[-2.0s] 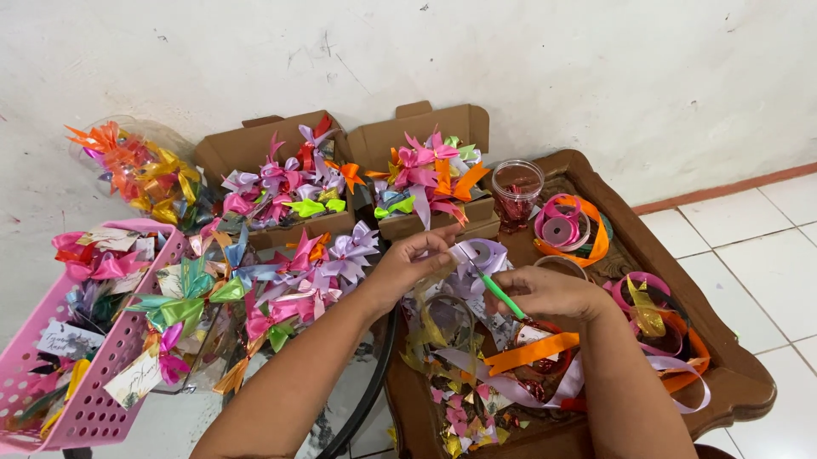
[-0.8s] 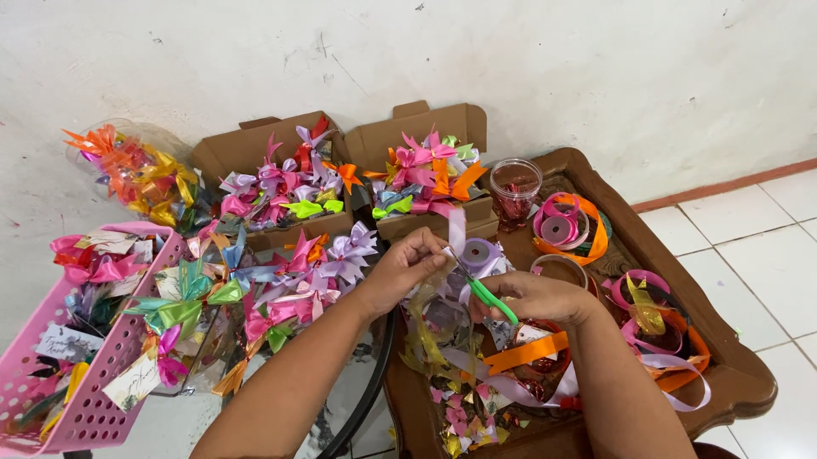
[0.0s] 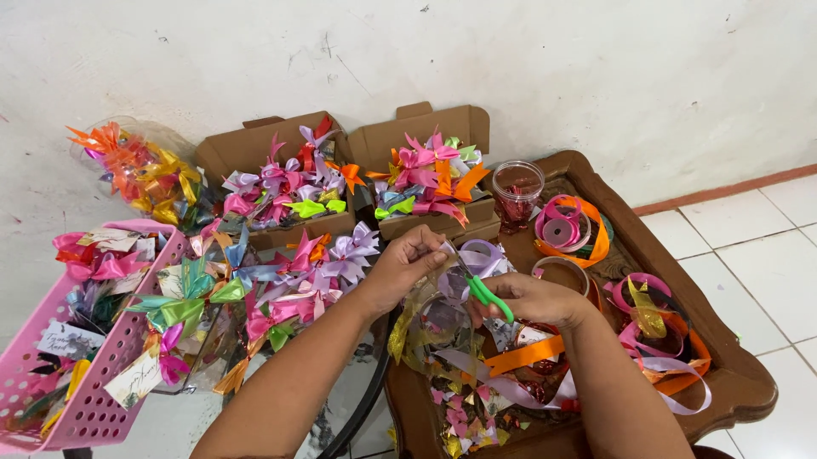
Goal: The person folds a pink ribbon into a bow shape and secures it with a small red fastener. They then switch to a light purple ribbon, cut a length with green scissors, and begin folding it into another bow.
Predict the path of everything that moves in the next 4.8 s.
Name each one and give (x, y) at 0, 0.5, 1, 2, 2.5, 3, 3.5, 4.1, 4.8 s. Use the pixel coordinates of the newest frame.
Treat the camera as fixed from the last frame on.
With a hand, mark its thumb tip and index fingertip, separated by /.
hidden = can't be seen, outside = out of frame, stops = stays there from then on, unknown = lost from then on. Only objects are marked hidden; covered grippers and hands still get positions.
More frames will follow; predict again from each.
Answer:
green-handled scissors: (480, 288) (480, 286) (475, 284) (494, 261) (490, 249) (485, 246) (481, 246) (477, 248) (493, 237)
light purple ribbon strip: (449, 268) (451, 274) (449, 279) (454, 285) (459, 283) (459, 285) (457, 287) (458, 282) (490, 286)
sheer gold ribbon strip: (406, 325) (405, 325) (405, 326) (415, 333) (421, 336) (423, 339) (422, 341) (423, 338) hidden
left hand: (444, 253)/(434, 252) (446, 260)/(437, 260) (452, 264)/(443, 262) (454, 268)/(452, 263) (457, 260)/(452, 256) (460, 266)/(457, 261) (460, 265)/(457, 263) (457, 262)/(455, 263) (473, 251)/(482, 255)
right hand: (479, 310)/(481, 317) (483, 309)/(479, 316) (476, 308)/(473, 317) (484, 281)/(470, 284) (463, 269)/(485, 238) (458, 259)/(480, 235) (459, 261)/(478, 236) (458, 260)/(475, 242) (484, 254)/(496, 234)

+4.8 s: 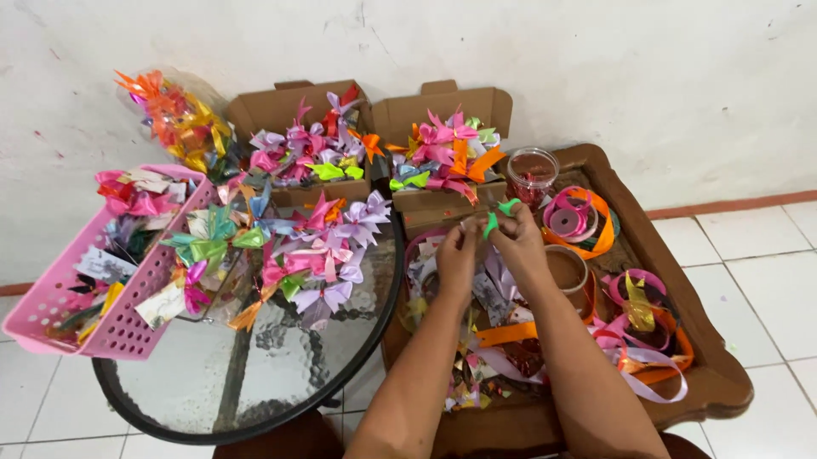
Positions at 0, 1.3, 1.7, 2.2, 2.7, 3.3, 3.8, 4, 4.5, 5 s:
green-handled scissors: (495, 215) (476, 228) (501, 216) (513, 212) (494, 220) (498, 224) (514, 215) (507, 217) (521, 213) (500, 221)
light purple ribbon strip: (486, 261) (482, 266) (487, 257) (491, 254) (490, 268) (480, 260) (495, 252) (493, 254) (497, 249) (491, 262)
sheer gold ribbon strip: hidden hidden (466, 288) (465, 294) (460, 289) (458, 286) (464, 287) (467, 287) (474, 288) (468, 307)
left hand: (475, 226)/(483, 231) (458, 218)/(462, 215) (474, 221)/(473, 222) (486, 229)/(481, 226) (459, 219)/(460, 219) (469, 221)/(463, 218) (474, 228)/(474, 216) (481, 236)/(492, 222) (482, 230)/(486, 224) (476, 227)/(480, 221)
right hand: (485, 231)/(499, 213) (481, 251)/(493, 226) (495, 234)/(508, 212) (497, 232)/(518, 203) (495, 247)/(507, 221) (501, 250)/(502, 222) (502, 233)/(518, 204) (500, 238)/(516, 208) (505, 230)/(524, 202) (495, 241)/(509, 214)

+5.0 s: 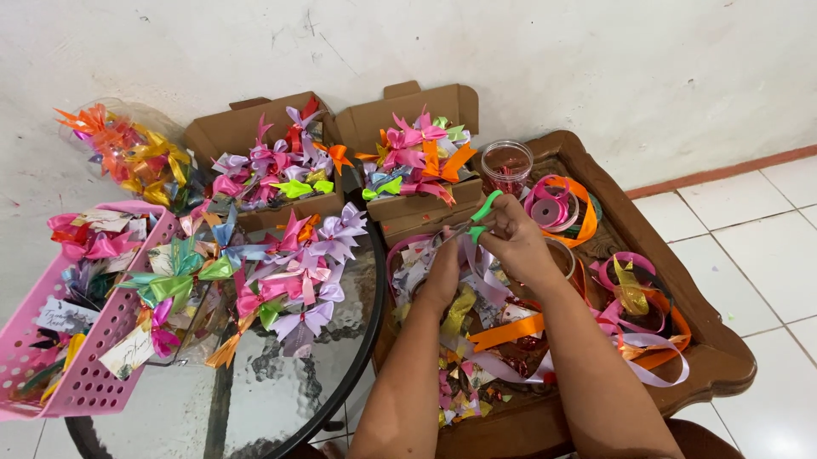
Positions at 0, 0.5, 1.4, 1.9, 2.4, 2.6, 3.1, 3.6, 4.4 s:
green-handled scissors: (479, 218) (472, 220) (533, 182) (614, 171) (599, 191) (521, 207) (475, 223) (460, 246) (473, 220)
light purple ribbon strip: (475, 261) (477, 267) (500, 222) (525, 211) (488, 218) (458, 266) (451, 266) (430, 259) (444, 269)
left hand: (454, 228)/(459, 220) (454, 241)/(471, 241) (485, 242)/(493, 246) (475, 244)/(480, 243) (446, 230)/(454, 221) (445, 221)/(451, 215) (443, 227)/(441, 221) (416, 219)/(417, 211) (449, 221)/(453, 216)
right hand: (476, 239)/(486, 210) (473, 243)/(479, 212) (522, 197)/(549, 180) (583, 175)/(624, 177) (555, 203)/(584, 174) (495, 222)/(499, 207) (466, 240)/(471, 221) (460, 269)/(460, 243) (454, 234)/(472, 212)

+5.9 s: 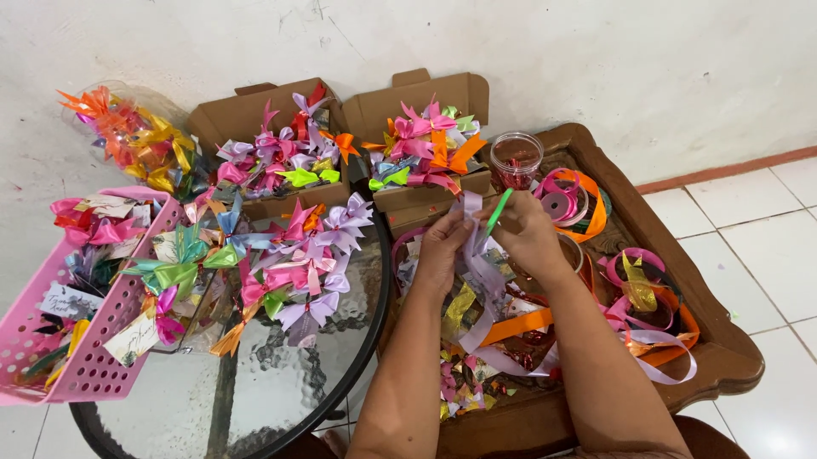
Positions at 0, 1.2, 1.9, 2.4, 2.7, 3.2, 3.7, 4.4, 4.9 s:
green-handled scissors: (495, 214) (503, 225) (513, 255) (512, 257) (510, 258) (510, 260) (510, 261) (511, 262) (507, 256)
left hand: (474, 224)/(471, 211) (470, 223)/(466, 218) (472, 225)/(466, 218) (481, 231)/(476, 210) (479, 233)/(475, 210) (479, 238)/(480, 214) (477, 237)/(476, 230) (478, 238)/(476, 236) (476, 237)/(473, 238)
right hand: (474, 228)/(481, 212) (504, 245)/(507, 241) (521, 276)/(529, 278) (515, 278)/(526, 286) stops

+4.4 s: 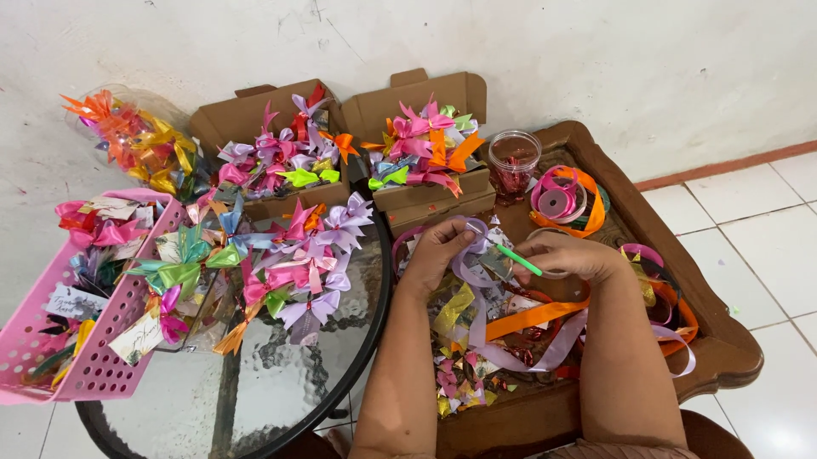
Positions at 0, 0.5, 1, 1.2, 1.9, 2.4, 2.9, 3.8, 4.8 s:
green-handled scissors: (511, 256) (506, 250) (502, 251) (498, 250) (486, 245) (483, 239) (485, 244) (481, 250) (478, 248)
left hand: (478, 233)/(475, 232) (476, 233)/(472, 234) (475, 233)/(472, 234) (473, 231)/(469, 233) (455, 220)/(459, 220) (455, 217)/(460, 223) (465, 222)/(464, 231) (452, 221)/(458, 235) (446, 218)/(445, 221)
right hand: (511, 277)/(527, 284) (515, 275)/(527, 285) (510, 273)/(522, 286) (498, 270)/(507, 288) (482, 258)/(483, 264) (487, 249)/(481, 265) (487, 253)/(485, 270) (486, 267)/(491, 281) (486, 265)/(481, 279)

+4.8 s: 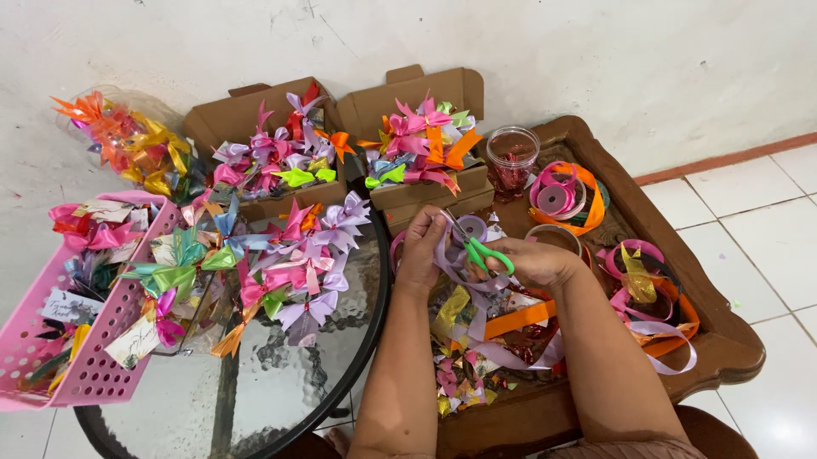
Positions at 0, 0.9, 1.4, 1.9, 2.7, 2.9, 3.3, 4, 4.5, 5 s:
green-handled scissors: (475, 246) (478, 244) (475, 245) (475, 241) (475, 239) (474, 238) (482, 226) (493, 204) (485, 202) (529, 177)
left hand: (443, 215)/(442, 218) (448, 218)/(445, 221) (450, 219)/(445, 224) (454, 220)/(448, 226) (460, 223)/(454, 230) (459, 224)/(454, 231) (492, 233)/(482, 239) (458, 215)/(451, 208) (469, 214)/(464, 210) (446, 209)/(444, 206)
right hand: (482, 263)/(478, 277) (481, 255)/(482, 278) (480, 258)/(483, 279) (483, 253)/(481, 276) (479, 250)/(481, 271) (480, 246)/(480, 270) (488, 240)/(482, 258) (482, 219)/(487, 197) (475, 225)/(487, 194) (524, 205)/(542, 180)

